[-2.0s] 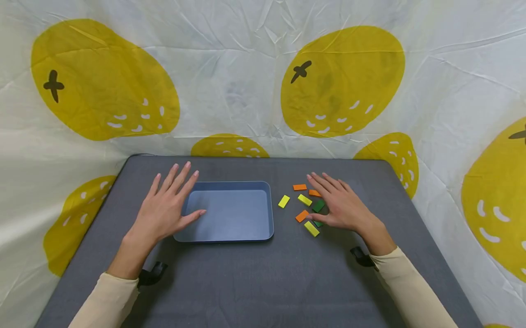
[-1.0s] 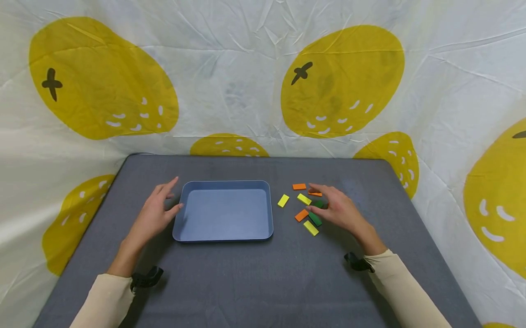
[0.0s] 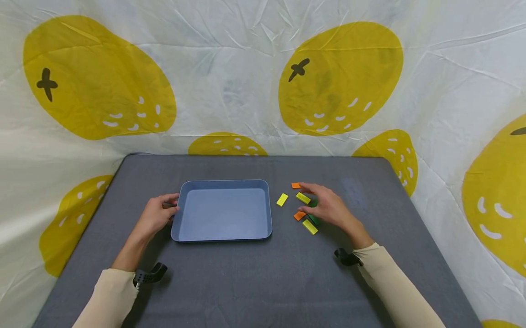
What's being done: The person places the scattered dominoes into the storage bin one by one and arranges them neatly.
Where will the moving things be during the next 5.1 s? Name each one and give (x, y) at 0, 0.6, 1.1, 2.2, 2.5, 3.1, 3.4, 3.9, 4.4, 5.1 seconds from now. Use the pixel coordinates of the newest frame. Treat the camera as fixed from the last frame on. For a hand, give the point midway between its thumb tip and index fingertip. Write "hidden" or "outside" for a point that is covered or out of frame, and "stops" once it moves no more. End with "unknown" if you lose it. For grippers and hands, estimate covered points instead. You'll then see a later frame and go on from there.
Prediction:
yellow domino: (282, 200) (282, 200) (281, 199) (276, 192) (269, 189) (246, 187) (232, 189) (210, 194) (197, 201) (189, 209)
right hand: (305, 199) (291, 201) (288, 202) (282, 195) (274, 191) (250, 189) (236, 193) (213, 196) (201, 202) (193, 210)

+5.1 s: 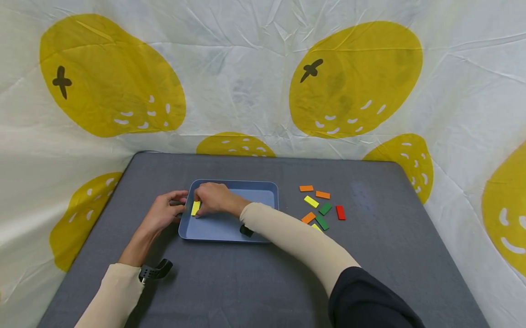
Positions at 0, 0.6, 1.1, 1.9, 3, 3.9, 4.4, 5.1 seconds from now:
right hand: (200, 211) (206, 206) (226, 199) (270, 198) (314, 202) stops

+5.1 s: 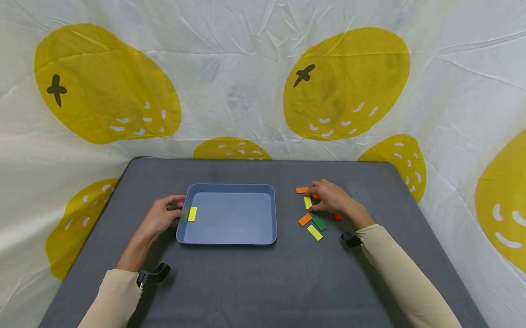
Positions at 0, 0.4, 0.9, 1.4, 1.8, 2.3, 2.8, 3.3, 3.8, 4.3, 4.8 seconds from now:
yellow domino: (308, 203) (307, 202) (302, 199) (292, 195) (280, 194) (261, 194) (243, 195) (226, 199) (214, 205) (204, 210) (202, 213)
right hand: (312, 204) (312, 204) (308, 201) (298, 197) (285, 196) (265, 196) (247, 199) (229, 203) (216, 207) (207, 212) (205, 216)

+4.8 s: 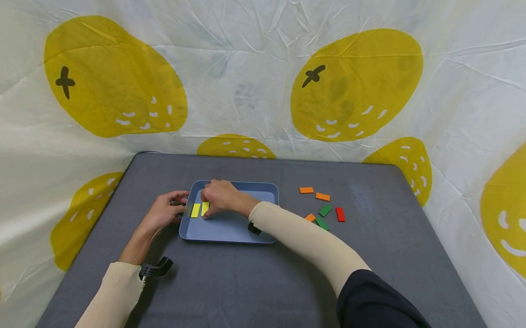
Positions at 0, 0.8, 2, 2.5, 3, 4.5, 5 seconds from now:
right hand: (209, 212) (206, 214) (218, 205) (234, 201) (259, 196) (313, 227) (322, 235)

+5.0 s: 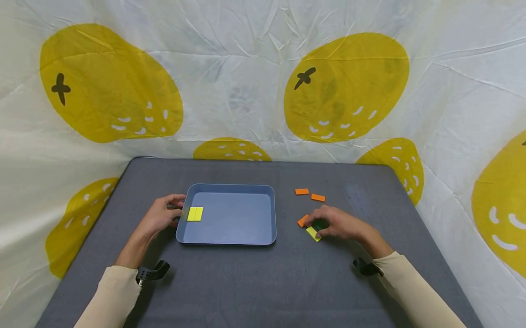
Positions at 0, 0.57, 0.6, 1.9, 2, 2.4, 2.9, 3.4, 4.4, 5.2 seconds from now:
yellow domino: (313, 234) (313, 234) (314, 234) (313, 233) (312, 233) (308, 227) (302, 219) (292, 212) (263, 204) (241, 199)
right hand: (317, 233) (320, 235) (320, 235) (317, 236) (317, 235) (314, 229) (307, 222) (297, 215) (268, 207) (244, 203)

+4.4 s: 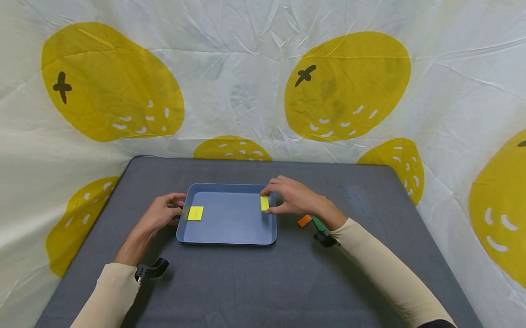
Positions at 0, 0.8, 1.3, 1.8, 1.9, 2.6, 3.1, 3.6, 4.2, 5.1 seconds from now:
yellow domino: (265, 203) (242, 199) (230, 201) (221, 204) (219, 205) (211, 208) (209, 208) stops
right hand: (269, 207) (245, 202) (234, 203) (224, 207) (222, 208) (215, 210) (212, 211) (212, 213) (210, 213) (222, 211)

